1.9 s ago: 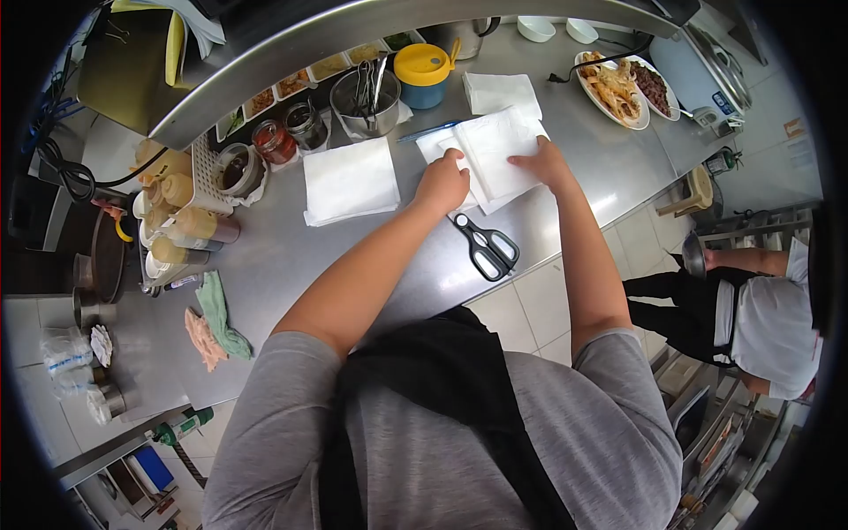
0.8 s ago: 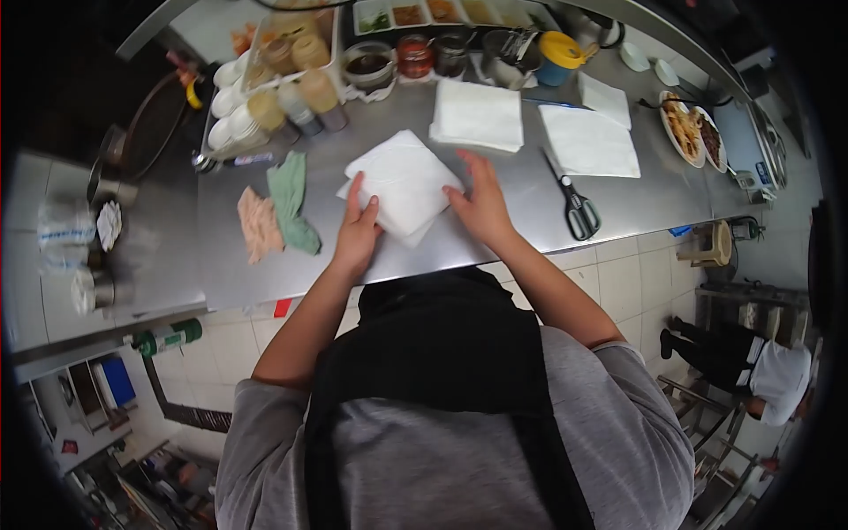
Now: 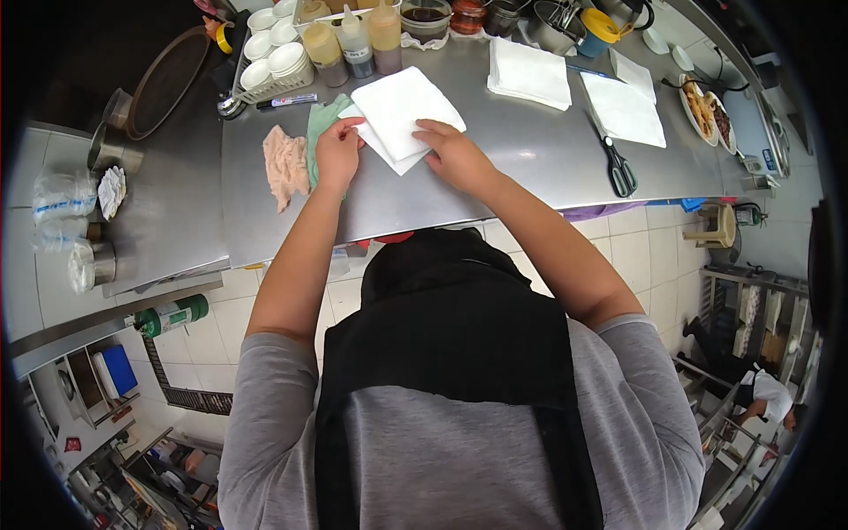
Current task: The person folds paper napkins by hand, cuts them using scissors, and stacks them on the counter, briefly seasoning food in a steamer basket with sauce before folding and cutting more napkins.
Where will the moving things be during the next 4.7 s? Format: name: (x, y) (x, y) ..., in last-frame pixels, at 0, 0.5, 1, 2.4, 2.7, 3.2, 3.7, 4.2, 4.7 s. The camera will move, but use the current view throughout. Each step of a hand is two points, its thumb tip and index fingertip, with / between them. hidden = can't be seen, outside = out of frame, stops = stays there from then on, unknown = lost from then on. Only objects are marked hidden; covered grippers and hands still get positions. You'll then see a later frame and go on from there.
white paper napkin: hidden hidden hidden (547, 156) (567, 162) (571, 169) stops
white paper napkin: hidden hidden hidden hidden hidden hidden (521, 130) (587, 178) (539, 161)
left hand: (353, 128)/(362, 120) (433, 145)/(431, 131) (452, 134)/(446, 123) (444, 133)/(440, 122) (448, 135)/(443, 123) (444, 126)/(441, 124) (502, 134)/(512, 127) (539, 146)/(542, 126) (486, 158)/(476, 160)
right hand: (428, 159)/(415, 134) (518, 162)/(519, 142) (526, 179)/(525, 174) (576, 145)/(581, 122) (492, 185)/(481, 153) unknown

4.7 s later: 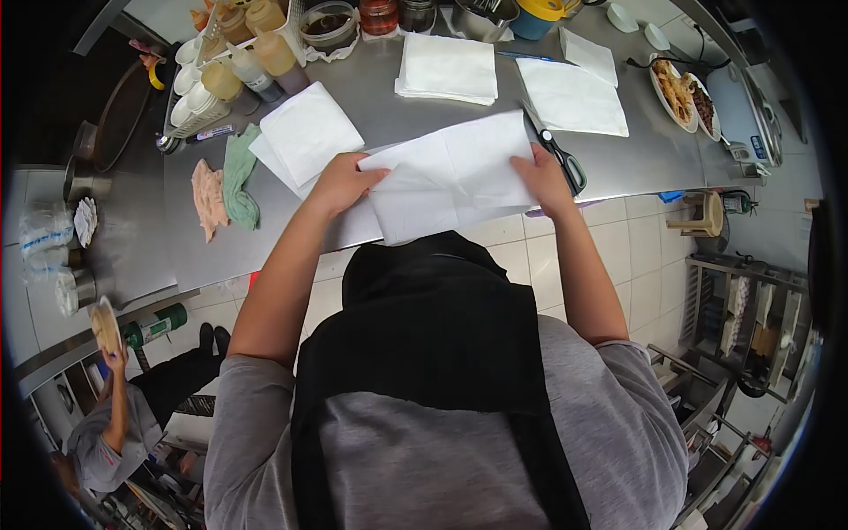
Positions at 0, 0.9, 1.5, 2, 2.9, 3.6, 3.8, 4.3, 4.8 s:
white paper napkin: (448, 170) (440, 182) (444, 153) stops
white round plate: (109, 327) (109, 327) (109, 327) (109, 327) (106, 259) (124, 246) (127, 244) (125, 203) (125, 203)
bamboo steamer with dumplings: (102, 327) (102, 327) (102, 327) (102, 327) (96, 261) (116, 242) (116, 242) (112, 238) (122, 236)
squeeze bottle of brown sauce: (281, 62) (281, 62) (281, 62) (281, 62) (276, 45) (116, 226) (110, 237) (109, 219) (172, 174)
left hand: (387, 173)/(381, 175) (377, 166)/(356, 156) (360, 176)/(350, 165) (244, 275)/(238, 272) (113, 275)/(110, 273) (124, 267)/(114, 263) (120, 266)/(113, 260) (113, 252)/(109, 240) (116, 251)/(116, 240)
right hand: (511, 160)/(510, 154) (502, 171)/(517, 134) (430, 178)/(423, 142) (447, 162)/(441, 124) (263, 53)/(289, 23) (126, 229)/(114, 214) (121, 238)/(107, 225) (107, 231)/(109, 197) (170, 182)/(180, 150)

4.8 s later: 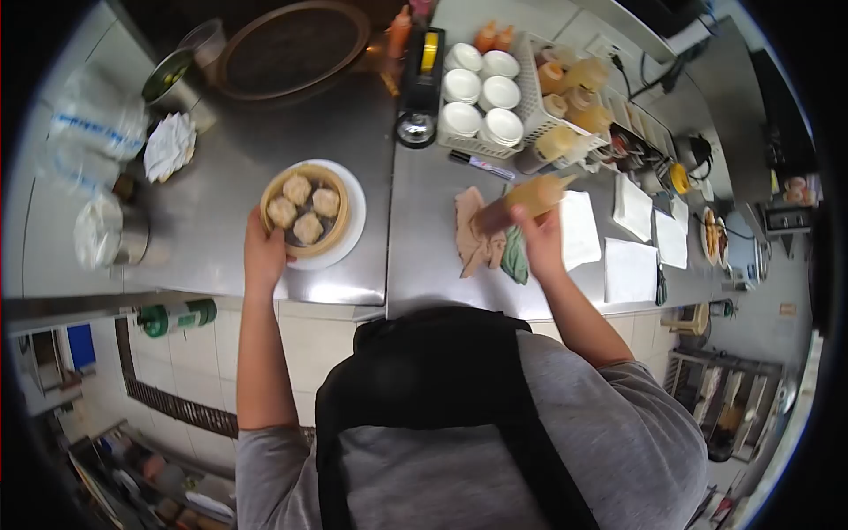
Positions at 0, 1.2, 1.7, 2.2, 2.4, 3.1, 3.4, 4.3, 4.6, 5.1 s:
bamboo steamer with dumplings: (303, 208) (287, 154) stops
squeeze bottle of brown sauce: (522, 204) (593, 160) stops
pink cloth: (476, 236) (476, 236) (456, 232) (447, 249) stops
white paper order slip: hidden hidden hidden hidden hidden (178, 152) (113, 132) (165, 146) stops
left hand: (277, 223)/(271, 205) (287, 233)/(251, 227) (429, 252)/(419, 226) (414, 189)/(446, 133) unknown
right hand: (511, 209)/(526, 184) (399, 130)/(414, 106) (468, 250)/(472, 239) (474, 274)/(471, 261) (475, 275)/(470, 261) (467, 266)/(469, 248) (464, 265)/(468, 247) (466, 266)/(465, 248) (419, 181)/(417, 170) (379, 86)/(387, 82)

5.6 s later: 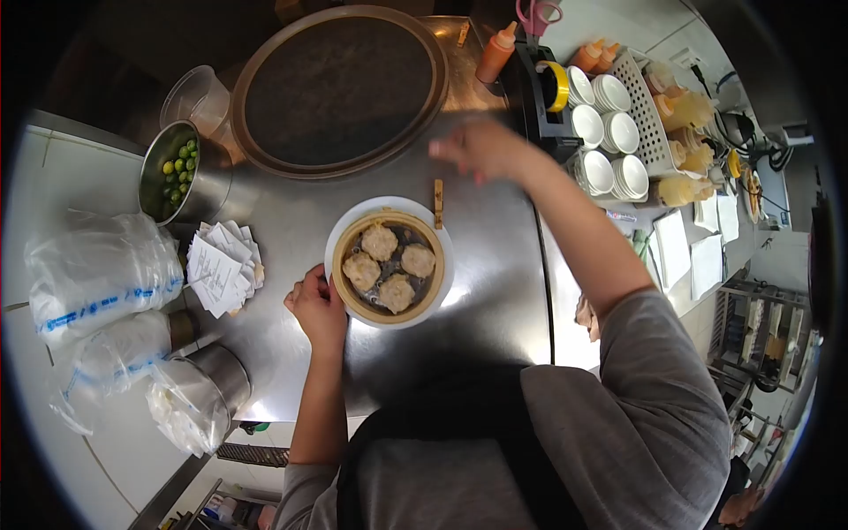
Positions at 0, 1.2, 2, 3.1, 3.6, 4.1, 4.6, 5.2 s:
pink cloth: (586, 315) (611, 307) (632, 306) stops
left hand: (334, 277)/(327, 269) (560, 333)/(553, 323) (730, 264)/(728, 262) (690, 275)/(690, 264) (689, 272)/(690, 263) (689, 266)/(684, 261) (687, 264)/(682, 261) (701, 278)/(707, 271)
right hand: (429, 152)/(460, 162) (625, 349)/(628, 334) (716, 330)/(718, 323) (702, 284)/(706, 262) (702, 284)/(705, 261) unknown

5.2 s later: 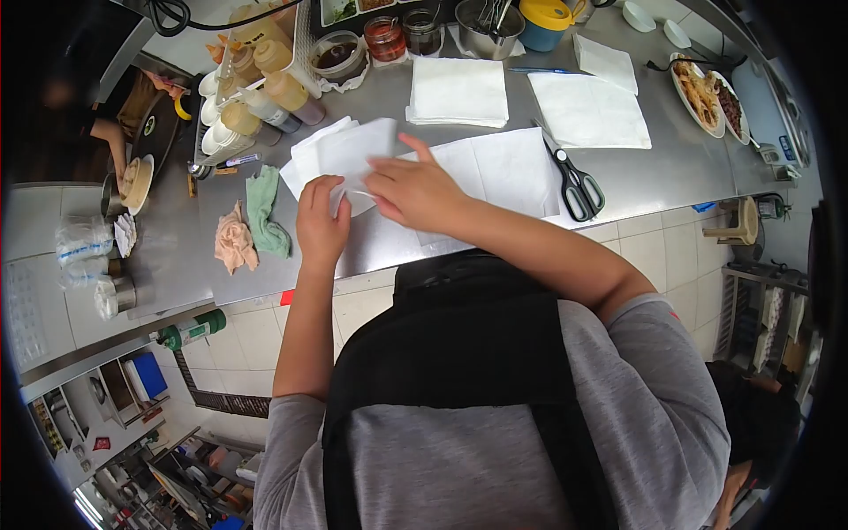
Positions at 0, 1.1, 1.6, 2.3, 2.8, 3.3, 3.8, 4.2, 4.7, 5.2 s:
white paper napkin: (358, 152) (474, 188) (505, 177) (454, 178) (454, 178) hidden hidden hidden hidden hidden
white paper napkin: hidden hidden hidden hidden (409, 223) (470, 185) stops
left hand: (340, 195)/(340, 182) (415, 179)/(391, 168) (366, 195)/(356, 182) (353, 190)/(354, 182) (380, 216)/(374, 196) (410, 173)/(394, 155) (409, 170)/(390, 150) (369, 200)/(359, 184) (355, 193)/(358, 189) (388, 220)/(385, 206)
right hand: (378, 200)/(373, 189) (537, 146)/(534, 122) (427, 223)/(411, 186) (425, 232)/(408, 186) (486, 248)/(467, 236) (533, 156)/(545, 133) (531, 153)/(540, 122) (433, 202)/(418, 172) unknown

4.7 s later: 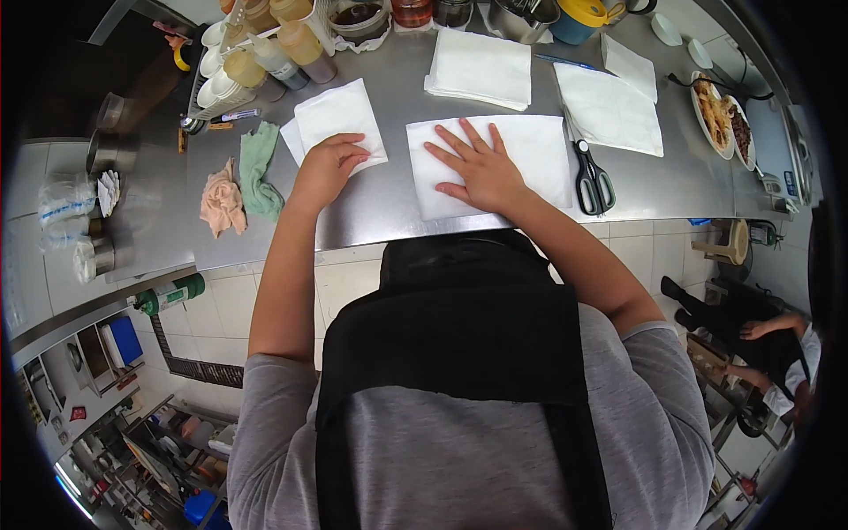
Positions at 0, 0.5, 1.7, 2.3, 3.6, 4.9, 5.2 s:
white paper napkin: hidden (395, 142) (488, 166) (493, 164) hidden hidden hidden
left hand: (361, 159)/(365, 155) (400, 190)/(401, 174) (429, 139)/(406, 123) (383, 163)/(372, 146) (426, 145)/(420, 131) (378, 162)/(371, 145) (380, 167)/(379, 143)

